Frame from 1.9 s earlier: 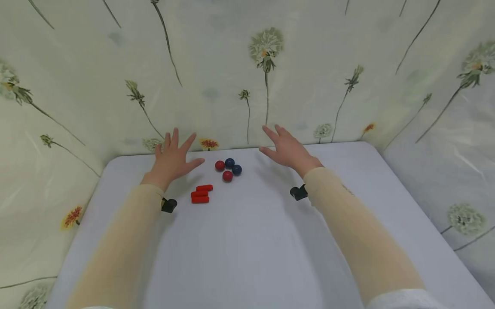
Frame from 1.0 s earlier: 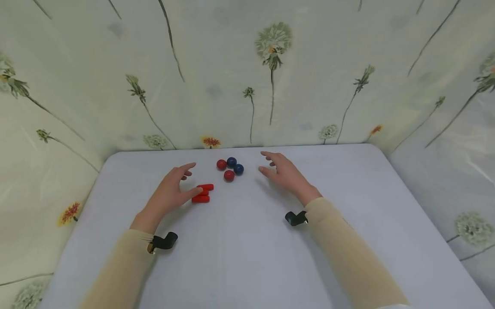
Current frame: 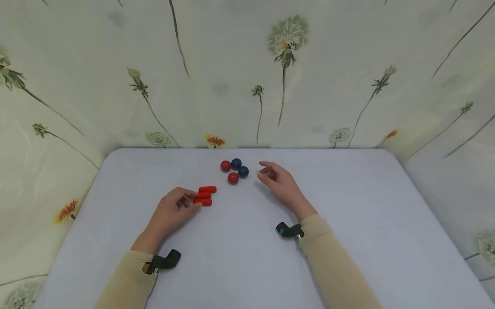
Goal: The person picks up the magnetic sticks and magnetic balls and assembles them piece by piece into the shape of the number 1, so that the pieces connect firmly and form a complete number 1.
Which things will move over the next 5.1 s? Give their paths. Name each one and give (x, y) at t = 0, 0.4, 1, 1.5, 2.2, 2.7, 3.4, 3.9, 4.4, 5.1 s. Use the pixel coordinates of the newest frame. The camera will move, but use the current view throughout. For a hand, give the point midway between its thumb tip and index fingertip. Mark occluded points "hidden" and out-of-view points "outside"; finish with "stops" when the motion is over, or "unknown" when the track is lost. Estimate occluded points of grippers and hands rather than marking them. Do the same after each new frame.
blue magnetic ball: (244, 172) (244, 172) (244, 172) (243, 171) (246, 170) (254, 174) (261, 182) stops
red magnetic stick: (203, 203) (203, 203) (203, 203) (203, 203) (203, 203) (203, 203) (203, 203) (205, 204) (206, 205) (222, 201)
left hand: (210, 198) (211, 201) (210, 202) (210, 201) (210, 201) (210, 201) (210, 201) (212, 205) (215, 206) (231, 203)
right hand: (268, 168) (263, 169) (255, 169) (253, 170) (256, 170) (263, 173) (270, 181) stops

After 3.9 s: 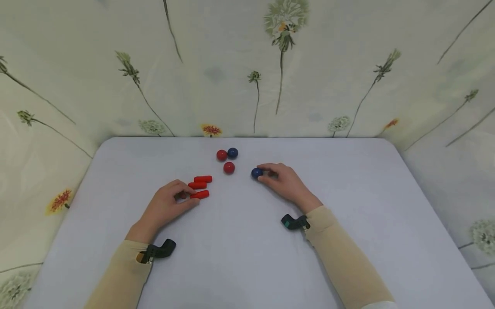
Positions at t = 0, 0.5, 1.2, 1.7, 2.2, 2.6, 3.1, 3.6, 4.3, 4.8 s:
red magnetic stick: (200, 195) (202, 196) (218, 192) (235, 190) (241, 188) (245, 186) (247, 183) stops
left hand: (208, 197) (211, 197) (227, 194) (243, 192) (250, 189) (254, 187) (255, 184) stops

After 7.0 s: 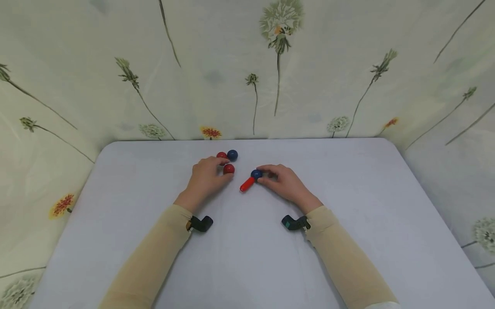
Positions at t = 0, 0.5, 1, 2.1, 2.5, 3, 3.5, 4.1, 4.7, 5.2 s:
red magnetic ball: (229, 169) (229, 169) (223, 173) (227, 194) (229, 195) (230, 196) (234, 195) stops
left hand: (240, 168) (241, 169) (235, 172) (239, 192) (240, 193) (240, 194) (245, 195) stops

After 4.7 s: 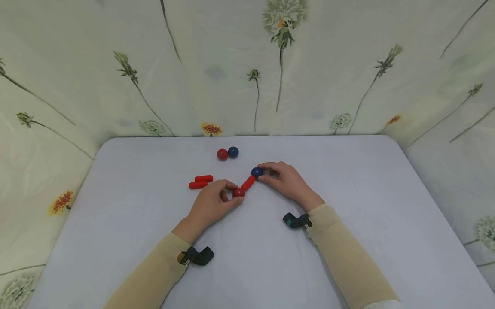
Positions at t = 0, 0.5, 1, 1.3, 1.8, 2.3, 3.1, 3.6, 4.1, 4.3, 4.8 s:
left hand: (250, 193) (249, 193) (249, 193) (249, 191) (248, 190) (237, 185) (206, 182) (209, 186) (210, 187) stops

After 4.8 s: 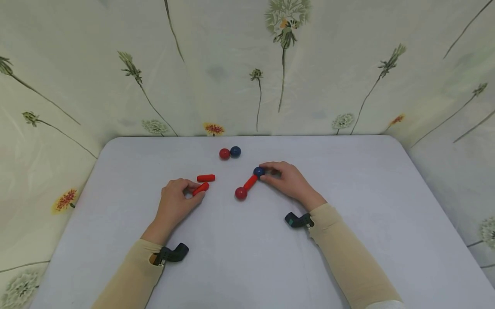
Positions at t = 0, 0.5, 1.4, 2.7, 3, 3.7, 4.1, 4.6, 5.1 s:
red magnetic stick: (200, 189) (202, 190) (219, 198) (229, 203) stops
left hand: (213, 189) (214, 190) (231, 198) (241, 203) stops

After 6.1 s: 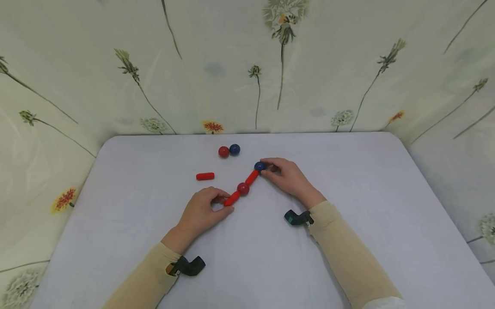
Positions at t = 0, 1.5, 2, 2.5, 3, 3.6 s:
red magnetic ball: (224, 152) (224, 152) (224, 152) (220, 151) (209, 161) (206, 187)
left hand: (241, 201) (230, 154) (236, 151) (232, 153) (222, 161) (218, 186)

